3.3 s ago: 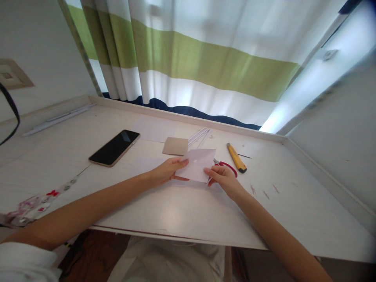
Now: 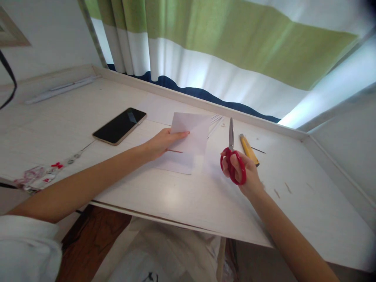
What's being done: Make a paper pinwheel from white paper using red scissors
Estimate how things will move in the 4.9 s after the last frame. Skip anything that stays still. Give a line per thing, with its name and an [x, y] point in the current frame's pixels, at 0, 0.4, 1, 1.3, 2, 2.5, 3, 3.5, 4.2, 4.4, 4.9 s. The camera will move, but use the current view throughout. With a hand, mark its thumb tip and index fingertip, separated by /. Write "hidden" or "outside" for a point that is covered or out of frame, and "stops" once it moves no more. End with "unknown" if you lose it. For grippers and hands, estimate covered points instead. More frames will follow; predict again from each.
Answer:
white paper square with center hole: [190, 133] [186, 127] [184, 125] [184, 125] [184, 127] [185, 126] [185, 126] [184, 127] [184, 127] stops
red-handled scissors: [231, 153] [218, 167] [215, 171] [215, 171] [214, 171] [213, 171] [213, 172] [211, 172] stops
left hand: [191, 135]/[192, 135] [184, 126]/[183, 133] [183, 124]/[180, 134] [183, 126]/[176, 138] [184, 128]/[177, 140] [184, 127]/[176, 139] [184, 127]/[176, 140] [184, 127]/[179, 138] [179, 122]/[175, 141] [179, 123]/[175, 141] [182, 125]/[178, 143]
right hand: [230, 155]/[224, 157] [221, 168]/[214, 176] [215, 171]/[212, 178] [215, 172]/[212, 178] [214, 172]/[212, 180] [213, 172]/[211, 182] [212, 172]/[211, 183] [211, 172]/[211, 183] [210, 172]/[210, 181] stops

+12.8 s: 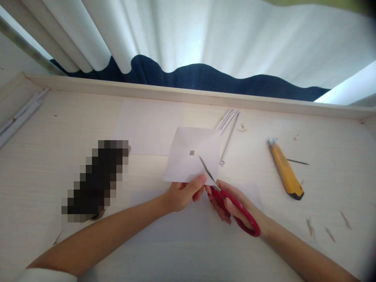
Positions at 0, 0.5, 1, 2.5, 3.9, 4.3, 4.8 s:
white paper square with center hole: [193, 154] [192, 155] [193, 154] [192, 156] [191, 157] [188, 152] [227, 200]
red-handled scissors: [221, 193] [221, 192] [222, 192] [221, 192] [222, 194] [244, 202] [279, 194]
left hand: [207, 175]/[205, 196] [206, 174]/[206, 195] [206, 173]/[206, 195] [205, 173]/[208, 194] [206, 174]/[207, 194] [201, 172]/[200, 190] [215, 225]/[200, 219]
right hand: [224, 202]/[217, 203] [221, 198]/[217, 203] [221, 197]/[219, 203] [221, 199]/[219, 202] [218, 199]/[222, 205] [240, 215]/[250, 214] [260, 215]/[268, 196]

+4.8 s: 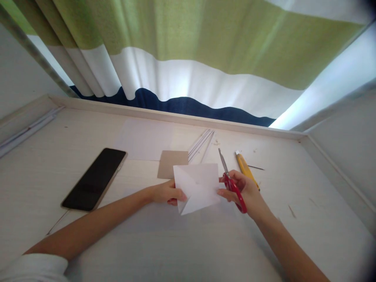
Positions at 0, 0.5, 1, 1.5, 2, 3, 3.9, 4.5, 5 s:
white paper square with center hole: [197, 186] [204, 172] [199, 174] [188, 162] [173, 147] [182, 157] stops
red-handled scissors: [229, 179] [238, 184] [227, 187] [219, 193] [208, 203] [203, 209] stops
left hand: [187, 201]/[177, 201] [207, 207]/[204, 205] [200, 198]/[196, 210] [193, 180]/[187, 199] [180, 162]/[177, 184] [185, 172]/[182, 198] [186, 173]/[185, 200] stops
right hand: [217, 194]/[225, 184] [219, 189]/[227, 186] [211, 193]/[218, 191] [217, 200]/[212, 196] [204, 212]/[198, 206] [198, 216]/[193, 217] [200, 214]/[195, 217] [199, 213]/[198, 222] [198, 214]/[201, 225]

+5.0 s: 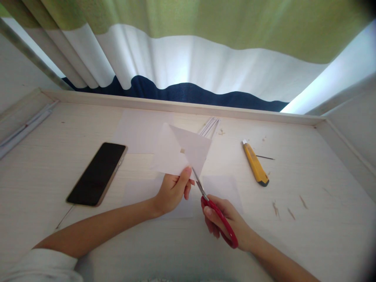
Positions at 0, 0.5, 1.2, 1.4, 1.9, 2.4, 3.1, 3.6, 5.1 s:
white paper square with center hole: [183, 150] [183, 151] [188, 160] [191, 162] [191, 162] [190, 161] [189, 162] [188, 163] [186, 164]
left hand: [190, 168]/[190, 192] [191, 167]/[190, 193] [197, 179]/[190, 209] [198, 180]/[191, 210] [197, 181]/[192, 208] [197, 180]/[192, 209] [197, 181]/[192, 209] [197, 180]/[192, 209] [195, 180]/[197, 203]
right hand: [203, 209]/[207, 220] [201, 210]/[205, 218] [209, 209]/[205, 219] [209, 209]/[206, 218] [207, 208]/[205, 217] [206, 207]/[201, 214] [206, 208]/[203, 214] [206, 208]/[203, 214] [204, 210]/[206, 216]

